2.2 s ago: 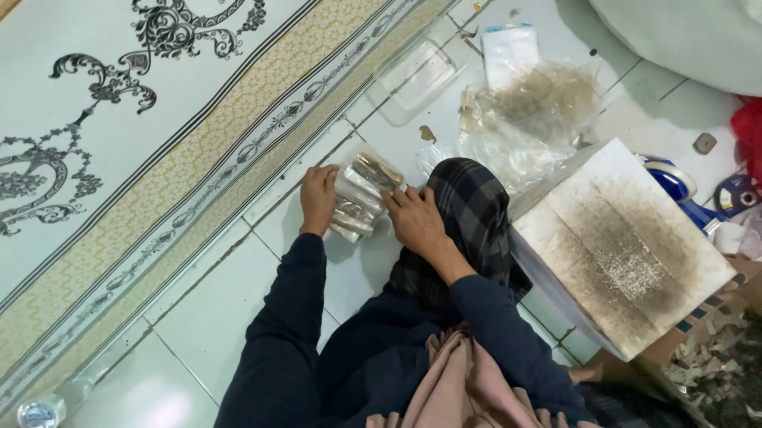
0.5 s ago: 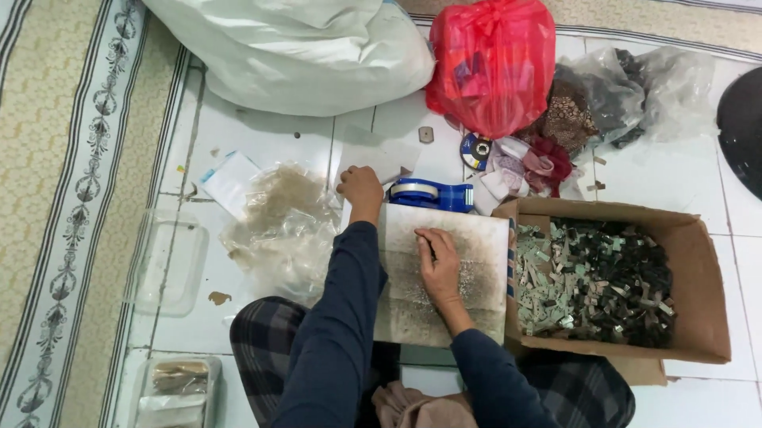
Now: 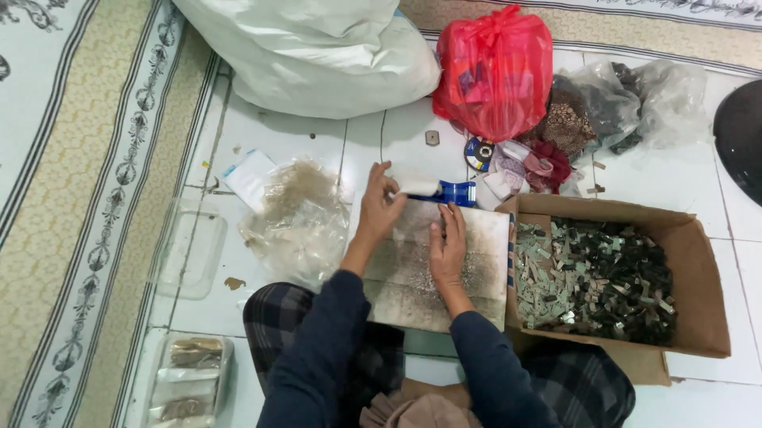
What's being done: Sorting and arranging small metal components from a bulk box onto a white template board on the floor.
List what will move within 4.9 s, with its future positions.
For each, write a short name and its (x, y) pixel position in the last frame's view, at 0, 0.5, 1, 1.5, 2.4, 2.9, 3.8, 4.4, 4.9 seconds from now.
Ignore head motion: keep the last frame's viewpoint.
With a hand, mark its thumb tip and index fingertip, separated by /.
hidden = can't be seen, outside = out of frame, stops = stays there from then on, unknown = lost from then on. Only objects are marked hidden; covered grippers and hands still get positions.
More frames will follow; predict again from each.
white wiping cloth: (411, 184) (428, 237) (401, 246) (398, 237) (363, 155) stops
left hand: (402, 195)/(397, 189) (423, 253)/(406, 229) (404, 255)/(407, 259) (399, 238)/(405, 242) (444, 154)/(448, 141) (520, 265)/(513, 227) (519, 285)/(520, 269) (531, 285)/(535, 278) (528, 277)/(533, 270)
right hand: (435, 224)/(439, 206) (417, 268)/(415, 248) (405, 289)/(401, 268) (414, 283)/(404, 269) (569, 290)/(566, 282) (577, 291)/(571, 280) (547, 287)/(554, 271) (567, 256)/(559, 238) (563, 260)/(556, 255)

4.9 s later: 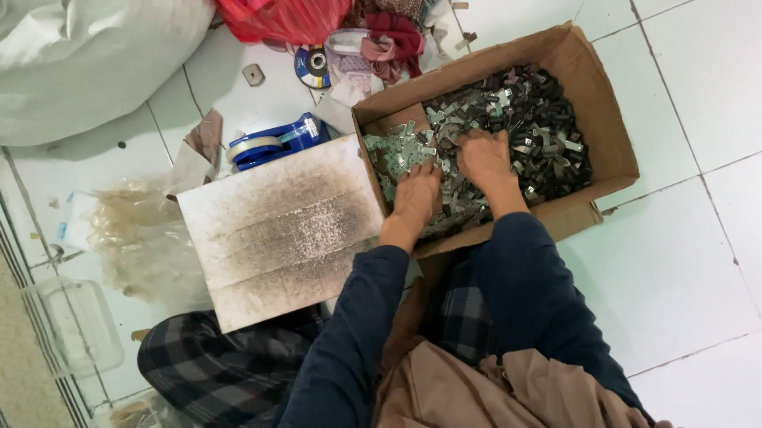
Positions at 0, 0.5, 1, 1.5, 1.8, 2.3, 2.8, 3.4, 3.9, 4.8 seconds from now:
small metal strip: hidden (448, 190) (438, 191) (365, 201) (277, 207) (268, 206) (275, 217) stops
small metal strip: hidden hidden hidden hidden hidden hidden hidden (443, 185) (323, 195) (294, 213)
left hand: (434, 188)/(437, 177) (427, 179)/(432, 164) (425, 197)/(432, 178) (358, 209)/(358, 201) (271, 215)/(270, 211) (273, 204)/(254, 191) (435, 199)/(436, 186) (435, 192)/(439, 186) (324, 199)/(306, 181) (431, 182)/(434, 172)
right hand: (465, 149)/(460, 146) (459, 192)/(455, 191) (452, 200)/(448, 195) (367, 213)/(369, 199) (283, 219)/(277, 206) (278, 211)/(272, 200) (455, 196)/(449, 183) (450, 194)/(447, 187) (333, 203)/(334, 194) (447, 166)/(445, 158)

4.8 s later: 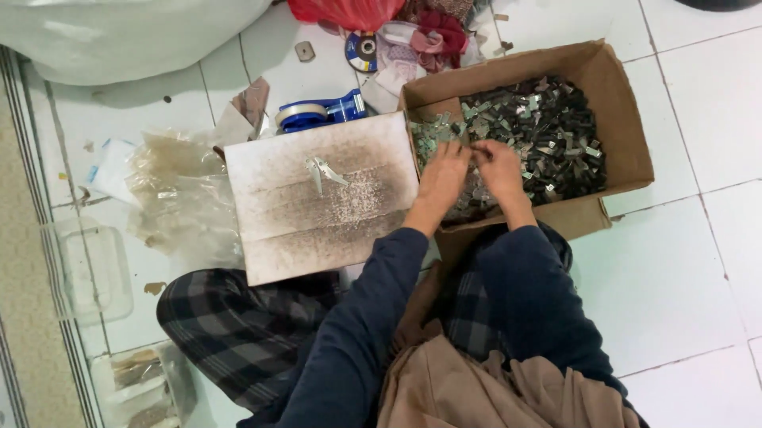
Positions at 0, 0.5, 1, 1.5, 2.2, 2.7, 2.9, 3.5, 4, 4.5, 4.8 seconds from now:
small metal strip: hidden (463, 165) (402, 150) (339, 161) stops
small metal strip: hidden hidden hidden hidden hidden (465, 160) (429, 152) (363, 142) (357, 162) stops
left hand: (460, 164)/(465, 155) (449, 172)/(450, 164) (396, 152)/(405, 140) (343, 166)/(339, 157) (452, 187)/(452, 179) (454, 160)/(467, 151) (421, 154)/(432, 144) (358, 143)/(361, 132) (447, 191)/(450, 189) (450, 165)/(462, 142) (449, 155)/(460, 137)
right hand: (476, 152)/(474, 145) (470, 173)/(467, 167) (404, 163)/(401, 155) (347, 166)/(346, 160) (475, 183)/(471, 172) (470, 168)/(470, 165) (436, 162)/(437, 156) (368, 152)/(373, 146) (475, 187)/(470, 166) (469, 184)/(471, 178) (473, 174)/(477, 169)

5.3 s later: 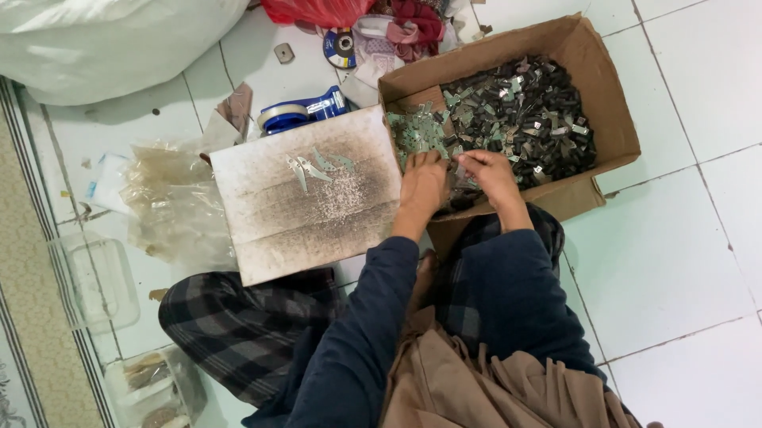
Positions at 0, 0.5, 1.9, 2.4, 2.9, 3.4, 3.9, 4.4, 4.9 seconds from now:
small metal strip: (458, 166) (400, 147) (337, 172) (337, 172) (337, 172) hidden hidden hidden hidden
small metal strip: hidden hidden hidden hidden (433, 164) (311, 189) (300, 197) stops
left hand: (447, 182)/(443, 167) (390, 172)/(383, 158) (432, 177)/(432, 173) (437, 179)/(437, 174) (418, 172)/(422, 153) (304, 200)/(305, 187) (413, 168)/(421, 152) (436, 190)/(440, 193) (439, 160)/(436, 159)
right hand: (458, 159)/(459, 157) (400, 150)/(398, 134) (457, 178)/(449, 169) (453, 178)/(449, 169) (446, 161)/(445, 159) (322, 190)/(322, 183) (425, 148)/(423, 138) (462, 188)/(462, 186) (439, 174)/(440, 172)

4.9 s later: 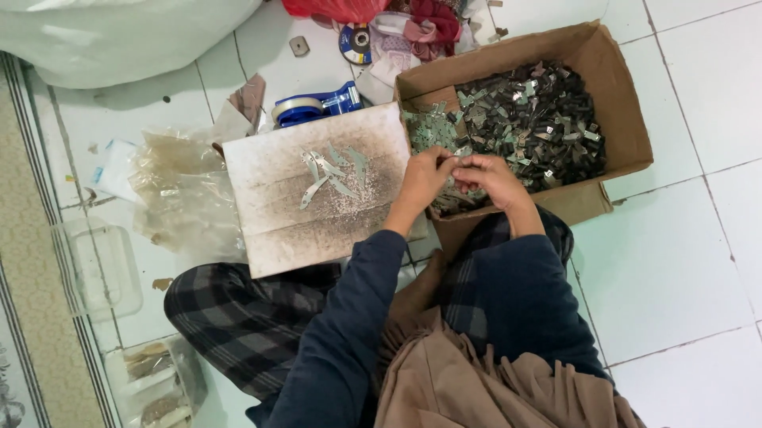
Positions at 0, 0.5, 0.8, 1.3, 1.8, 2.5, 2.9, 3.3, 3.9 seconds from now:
small metal strip: (456, 162) (340, 182) (337, 183) (344, 187) (344, 187) hidden hidden hidden hidden
small metal strip: hidden hidden hidden hidden (464, 166) (359, 177) (341, 187) (341, 187) hidden
small metal strip: hidden hidden hidden hidden hidden hidden (445, 185) (360, 175) (305, 199)
left hand: (454, 159)/(451, 158) (339, 191)/(328, 185) (333, 193)/(325, 180) (448, 195)/(452, 200) (455, 164)/(460, 152) (360, 187)/(362, 167) (330, 196)/(322, 180) (334, 202)/(317, 185) (309, 212)/(303, 197)
right hand: (453, 173)/(454, 171) (345, 199)/(345, 196) (349, 187)/(355, 182) (477, 192)/(478, 192) (469, 172)/(467, 172) (459, 199)/(448, 188) (447, 187)/(444, 185) (368, 185)/(366, 170) (306, 198)/(298, 193)

